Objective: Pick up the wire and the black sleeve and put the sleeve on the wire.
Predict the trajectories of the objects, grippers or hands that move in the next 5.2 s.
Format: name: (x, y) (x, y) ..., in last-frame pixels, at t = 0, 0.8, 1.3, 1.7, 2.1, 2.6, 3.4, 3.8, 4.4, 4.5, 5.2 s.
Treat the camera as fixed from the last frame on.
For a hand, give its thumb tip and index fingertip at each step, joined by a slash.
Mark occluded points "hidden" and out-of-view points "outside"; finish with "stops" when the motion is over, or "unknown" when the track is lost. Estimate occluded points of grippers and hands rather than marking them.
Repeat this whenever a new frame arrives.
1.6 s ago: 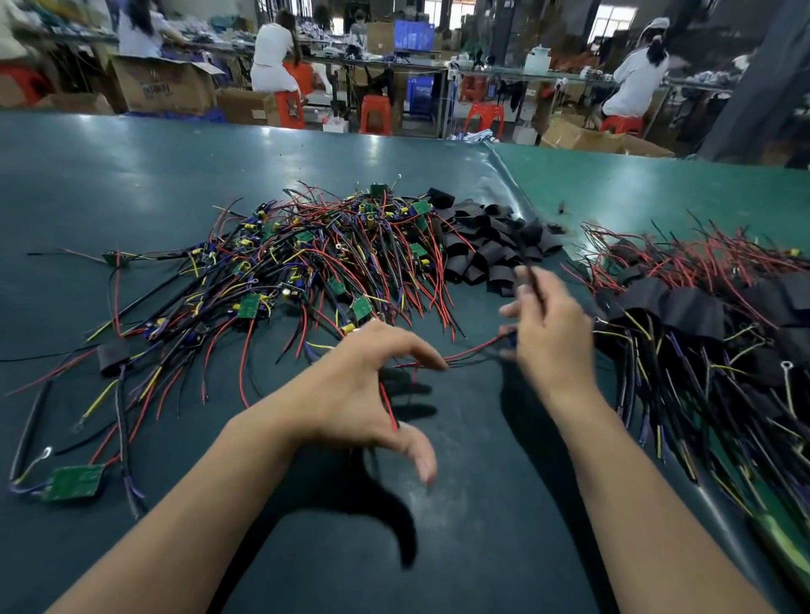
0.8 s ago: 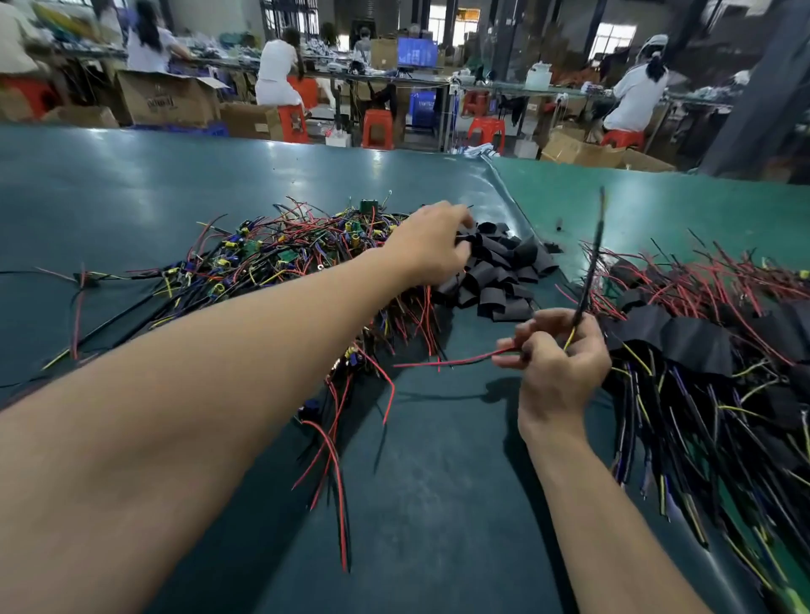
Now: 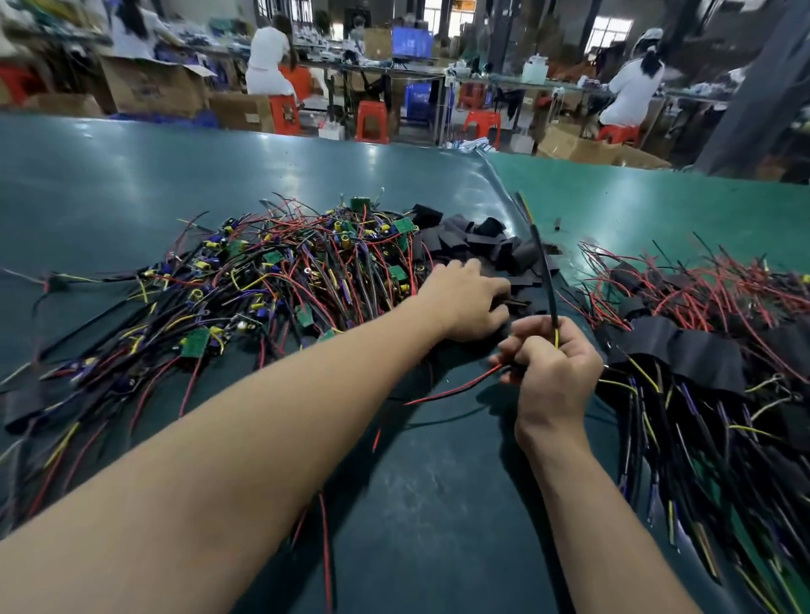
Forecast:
wire assembly with circuit board: (532, 357) (535, 352) (522, 332) (505, 347) (490, 350) (482, 350) (398, 375) (400, 367) (399, 365) (393, 362) (384, 376)
black sleeve: hidden hidden (335, 231) (317, 357) (323, 359) (322, 366) (361, 383) (370, 374) (373, 375) (367, 369) (367, 376)
left hand: (505, 307)/(501, 293) (488, 271)/(489, 270) (328, 256)/(319, 230) (313, 381)/(300, 362) (307, 387)/(293, 359) (320, 393)/(309, 351) (353, 399)/(353, 351) (359, 392)/(343, 383) (362, 403)/(344, 388) (359, 392)/(341, 383) (361, 394)/(351, 369)
right hand: (519, 351)/(512, 331) (526, 349)/(522, 323) (501, 322)/(524, 287) (484, 343)/(500, 303) (469, 348)/(482, 312) (459, 351)/(470, 320) (407, 364)/(398, 315) (412, 357)/(401, 314) (413, 348)/(397, 318) (408, 349)/(391, 317) (393, 360)/(373, 319)

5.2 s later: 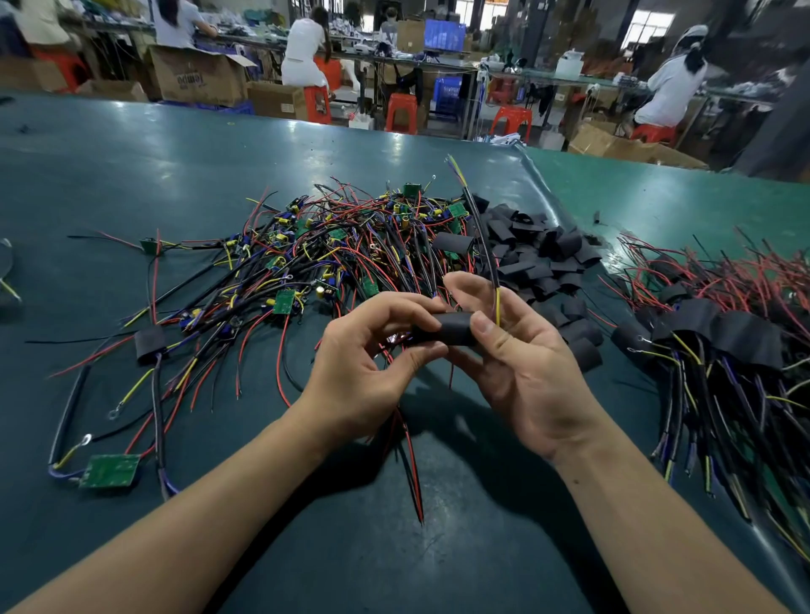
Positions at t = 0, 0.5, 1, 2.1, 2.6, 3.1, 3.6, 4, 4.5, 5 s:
wire assembly with circuit board: hidden hidden hidden (372, 327) (355, 299) (372, 290) (455, 319) (580, 279) (657, 261) (690, 265)
left hand: (440, 344)/(434, 322) (434, 342)/(425, 310) (443, 349)/(439, 314) (385, 337)/(386, 311) (366, 304)/(344, 280) (393, 305)/(367, 268) (428, 335)/(441, 304) (427, 336)/(424, 347) (490, 305)/(498, 281) (480, 318)/(484, 308)
right hand: (473, 315)/(451, 282) (495, 317)/(490, 303) (470, 322)/(462, 332) (488, 313)/(481, 324) (504, 305)/(498, 316) (500, 309)/(491, 321) (452, 327)/(452, 313) (569, 285)/(575, 275) (652, 255)/(672, 253) (687, 251)/(710, 261)

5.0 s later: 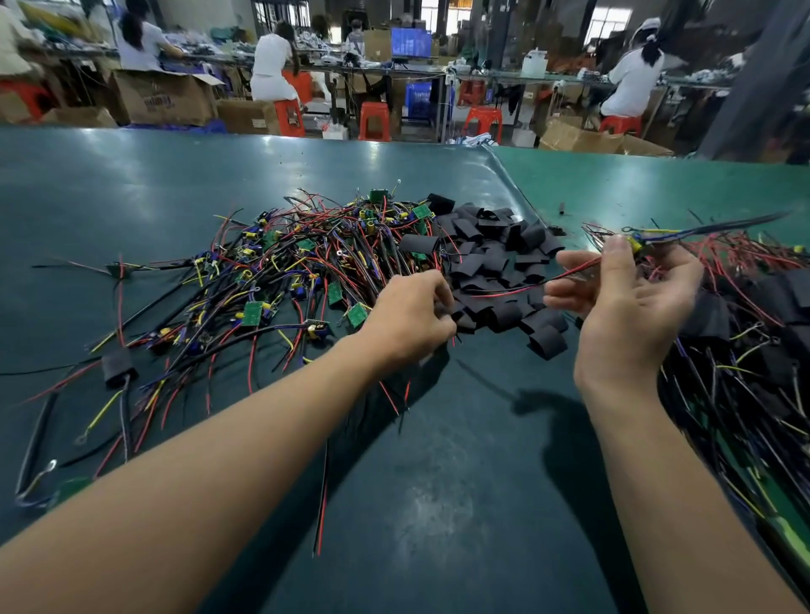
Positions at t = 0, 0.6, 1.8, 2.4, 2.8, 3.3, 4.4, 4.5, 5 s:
wire assembly with circuit board: (626, 247) (600, 255) (525, 281) (432, 302) (422, 309) (421, 316) (418, 309) (415, 311) (405, 321)
black sleeve: (453, 313) (433, 357) (371, 333) (389, 328) (387, 327) (385, 331) (381, 324) (378, 324) (387, 327)
left hand: (446, 314)/(450, 305) (427, 356)/(438, 339) (372, 351)/(368, 310) (385, 346)/(381, 309) (387, 347)/(381, 305) (385, 350)/(383, 309) (380, 343)/(377, 309) (379, 341)/(376, 310) (387, 344)/(384, 315)
right hand: (622, 234)/(643, 242) (580, 242)/(603, 250) (490, 284)/(509, 272) (448, 290)/(430, 291) (438, 305)/(442, 305) (438, 307)/(439, 310) (434, 304)/(438, 307) (432, 306)/(435, 313) (418, 324)/(424, 327)

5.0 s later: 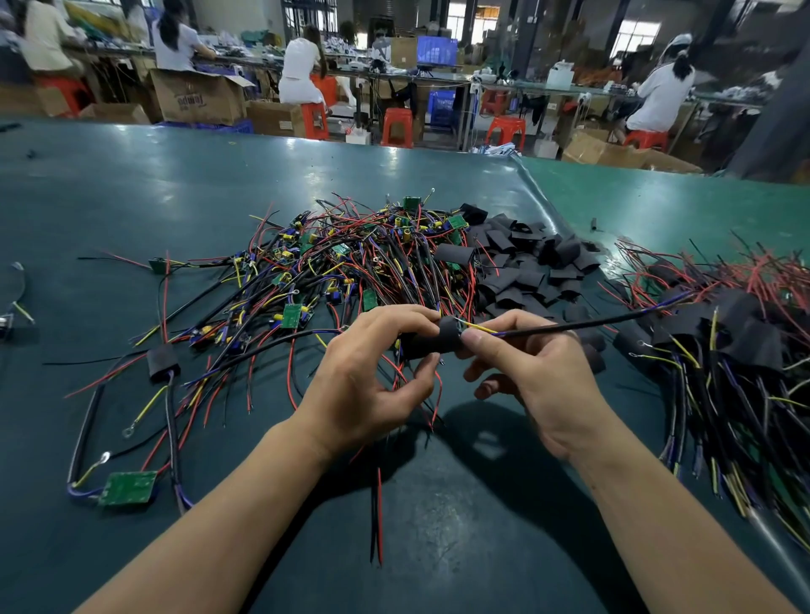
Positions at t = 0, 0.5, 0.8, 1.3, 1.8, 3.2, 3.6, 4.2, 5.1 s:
wire assembly with circuit board: (448, 333) (448, 338) (448, 342) (735, 306) hidden hidden hidden hidden hidden
black sleeve: (432, 338) (434, 340) (440, 344) (735, 302) hidden hidden hidden hidden hidden
wire assembly with circuit board: hidden hidden hidden hidden hidden (499, 319) (509, 315) (488, 323) (519, 309)
left hand: (432, 356)/(431, 327) (434, 361)/(438, 334) (439, 367)/(444, 346) (407, 336)/(408, 323) (360, 340)/(372, 330) (420, 357)/(434, 353) (416, 355)/(431, 350) (428, 354)/(432, 343) (451, 363)/(426, 349)
right hand: (466, 338)/(471, 341) (465, 351)/(466, 344) (456, 347)/(454, 356) (670, 291)/(653, 306) (614, 311)/(611, 309) (483, 321)/(487, 325) (492, 315)/(500, 333) (495, 304)/(476, 311) (525, 287)/(511, 294)

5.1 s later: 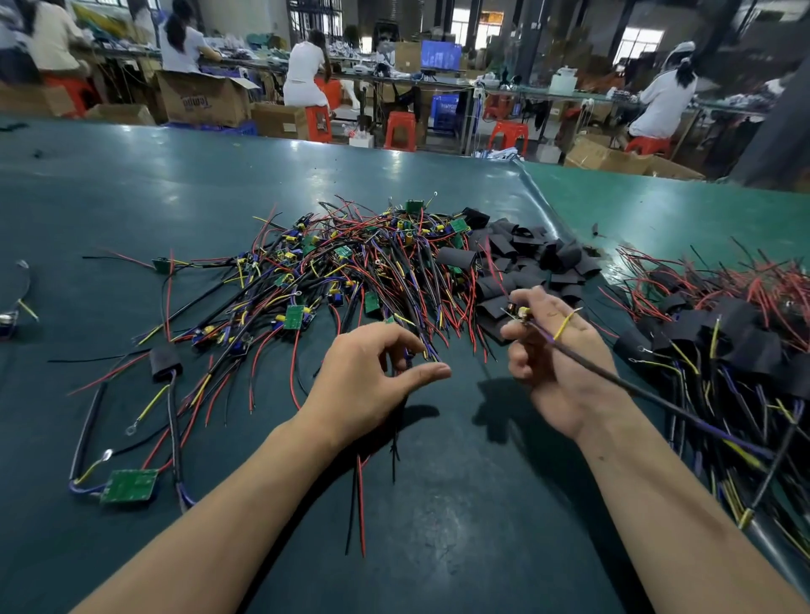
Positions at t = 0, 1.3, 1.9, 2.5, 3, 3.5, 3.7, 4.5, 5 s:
wire assembly with circuit board: (520, 313) (524, 344) (568, 317) (554, 325) (465, 359) (459, 368) (453, 364) (450, 362) (433, 364)
black sleeve: hidden (383, 358) (390, 355) (391, 350) (407, 352) (410, 356) (417, 369) stops
left hand: (451, 366)/(427, 351) (395, 369)/(399, 342) (399, 370)/(402, 333) (403, 364)/(402, 327) (412, 362)/(415, 324) (417, 366)/(420, 330) (424, 380)/(426, 345) (428, 381)/(433, 348) (426, 374)/(431, 340)
right hand: (526, 292)/(512, 298) (498, 347)/(498, 335) (535, 314)/(547, 296) (519, 326)/(530, 306) (457, 328)/(461, 333) (451, 340)/(468, 357) (453, 347)/(465, 352) (457, 358)/(463, 356) (445, 361)/(456, 348)

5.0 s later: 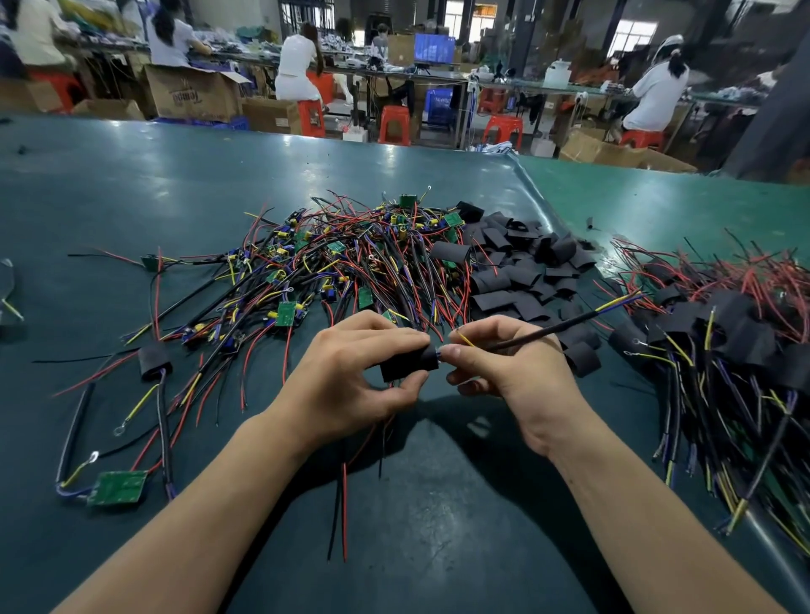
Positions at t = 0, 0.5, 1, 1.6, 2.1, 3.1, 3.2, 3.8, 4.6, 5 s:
wire assembly with circuit board: (427, 360) (425, 361) (416, 357) (434, 338) (433, 343) hidden hidden hidden hidden hidden
black sleeve: (409, 362) (409, 365) (401, 363) (428, 339) (428, 344) hidden hidden hidden hidden hidden
wire assembly with circuit board: (387, 319) (387, 319) (387, 319) (387, 319) (387, 319) (386, 322) (386, 322) (390, 324) (565, 289) (582, 289)
wire assembly with circuit board: hidden hidden hidden hidden hidden hidden hidden hidden (432, 411) (352, 351)
left hand: (420, 370)/(424, 335) (422, 372)/(426, 338) (415, 371)/(422, 333) (405, 367)/(398, 323) (412, 368)/(400, 339) (400, 354)/(394, 341) (405, 360)/(397, 340) (376, 340)/(394, 316) (457, 422)/(450, 402) (365, 353)/(374, 344)
right hand: (439, 356)/(449, 343) (435, 354)/(453, 345) (433, 348)/(449, 345) (462, 328)/(476, 325) (459, 335)/(471, 332) (610, 294)/(605, 292) (601, 297)/(600, 295) (488, 329)/(484, 329) (568, 270)/(542, 271) (565, 283)/(565, 277)

